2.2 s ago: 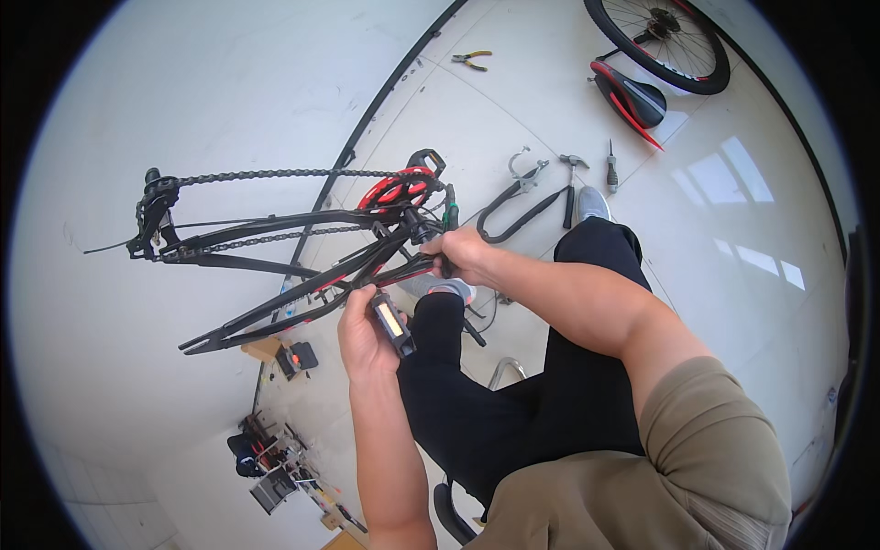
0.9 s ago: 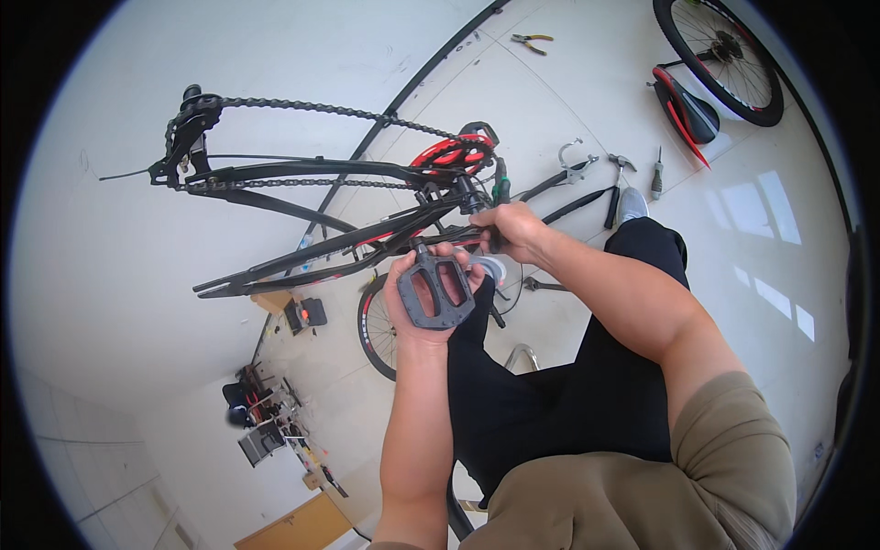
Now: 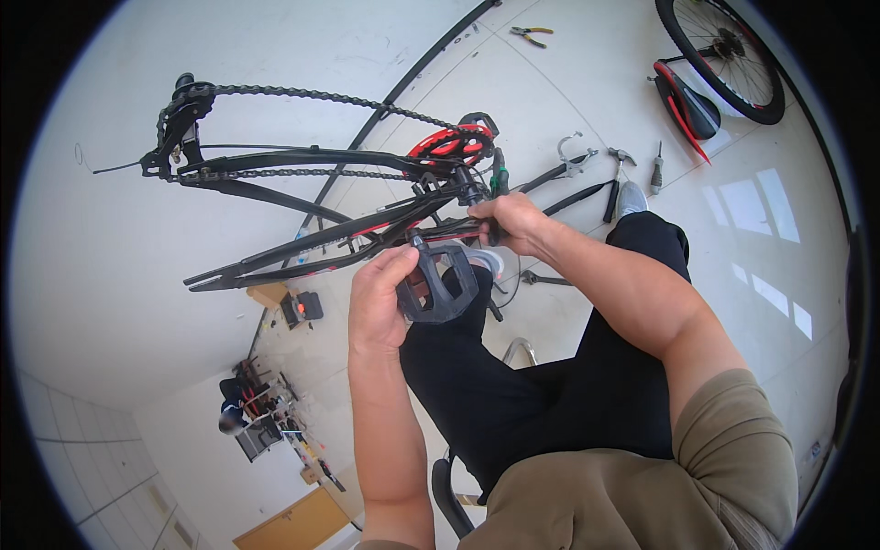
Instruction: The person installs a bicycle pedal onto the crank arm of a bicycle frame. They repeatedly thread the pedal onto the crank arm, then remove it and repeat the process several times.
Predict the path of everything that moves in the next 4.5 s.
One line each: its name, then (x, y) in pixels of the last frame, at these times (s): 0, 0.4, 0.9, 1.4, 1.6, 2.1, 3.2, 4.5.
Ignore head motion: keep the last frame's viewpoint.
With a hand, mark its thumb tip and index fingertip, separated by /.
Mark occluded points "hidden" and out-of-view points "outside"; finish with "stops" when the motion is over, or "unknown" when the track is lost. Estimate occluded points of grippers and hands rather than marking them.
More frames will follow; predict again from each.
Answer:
black bicycle pedal with orange reflectors: (437, 280) (438, 283) (432, 284) (432, 285) (435, 284) (436, 282) (433, 283) (466, 259)
left hand: (407, 247)/(420, 246) (408, 246)/(422, 244) (403, 245)/(429, 240) (404, 234)/(417, 244) (406, 243)/(423, 242) (406, 249)/(421, 239) (402, 241)/(414, 241) (431, 222)/(438, 226)

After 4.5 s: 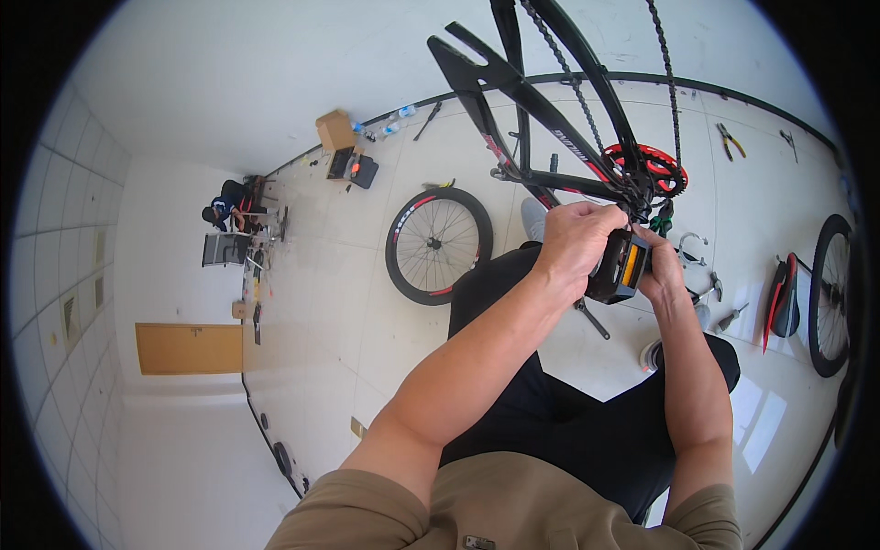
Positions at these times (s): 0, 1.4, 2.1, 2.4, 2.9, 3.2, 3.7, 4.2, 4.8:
black bicycle pedal with orange reflectors: (619, 267) (596, 263) (591, 259) (602, 263) (619, 268) stops
left hand: (620, 215)/(620, 223) (608, 210)/(606, 215) (589, 205)/(612, 220) (602, 209)/(635, 226) (615, 216)/(648, 234) (620, 217)/(635, 236) (632, 223)/(643, 237) (622, 216)/(643, 234) (625, 214)/(630, 228)
right hand: (635, 224)/(626, 221) (623, 223)/(623, 229) (623, 222)/(624, 228) (624, 224)/(626, 230) (635, 229)/(627, 235) (629, 228)/(626, 230) (631, 228)/(623, 227) (629, 230)/(633, 241) (626, 223)/(622, 225)

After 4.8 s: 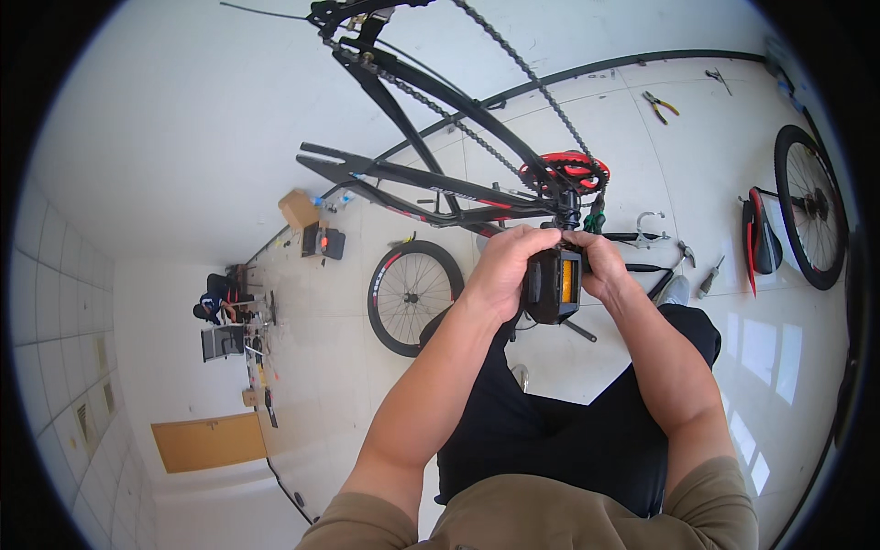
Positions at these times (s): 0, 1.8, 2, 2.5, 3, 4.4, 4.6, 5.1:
black bicycle pedal with orange reflectors: (554, 283) (515, 285) (517, 284) (522, 287) (519, 286) (520, 284) (522, 282) (531, 284)
left hand: (545, 229)/(557, 239) (508, 233)/(538, 240) (507, 234)/(535, 242) (509, 235)/(530, 242) (505, 232)/(534, 235) (510, 228)/(537, 237) (509, 230)/(538, 236) (511, 231)/(546, 232)
right hand: (565, 230)/(562, 234) (548, 233)/(548, 238) stops

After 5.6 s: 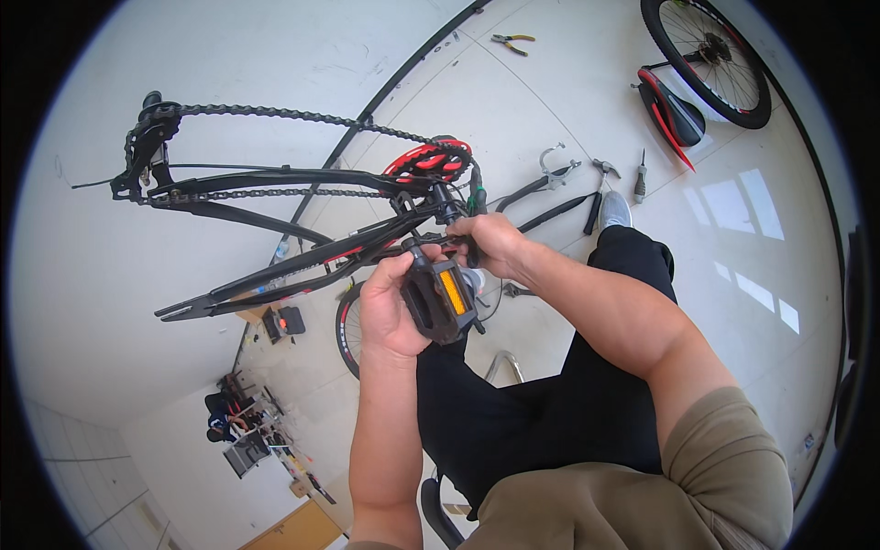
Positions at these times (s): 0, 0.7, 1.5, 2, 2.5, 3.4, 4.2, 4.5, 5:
left hand: (400, 254)/(431, 243) (385, 258)/(412, 246) (387, 257)/(416, 249) (393, 255)/(416, 249) (396, 254)/(435, 245) stops

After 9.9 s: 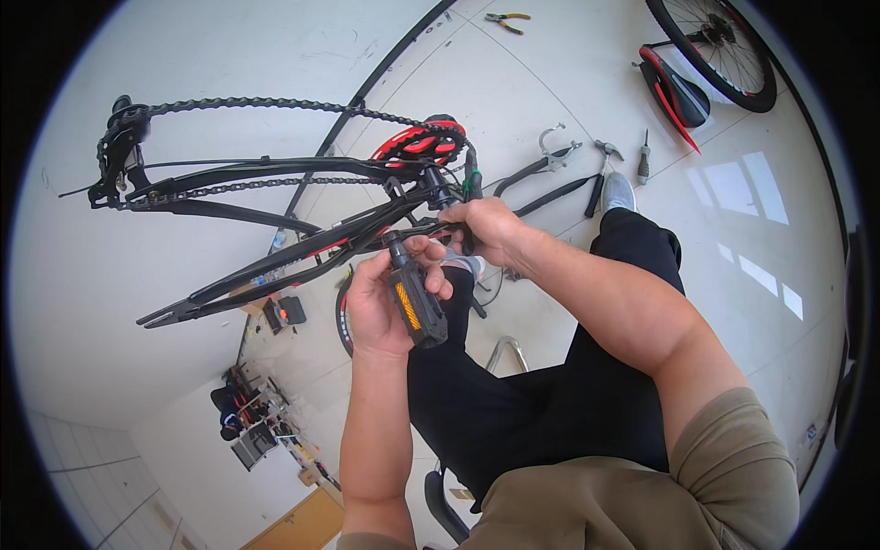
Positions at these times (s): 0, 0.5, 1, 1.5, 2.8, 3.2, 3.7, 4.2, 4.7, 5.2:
black bicycle pedal with orange reflectors: (417, 304) (423, 300) (425, 302) (421, 302) (439, 296) (428, 300) (418, 304) (427, 305) (409, 310) (412, 312)
left hand: (380, 252)/(419, 243) (376, 251)/(410, 244) (383, 254)/(416, 244) (385, 260)/(418, 240) (395, 250)/(425, 235) (386, 253)/(422, 245) (386, 255)/(418, 242) (383, 253)/(415, 246) (379, 262)/(403, 260) (376, 261)/(406, 260)

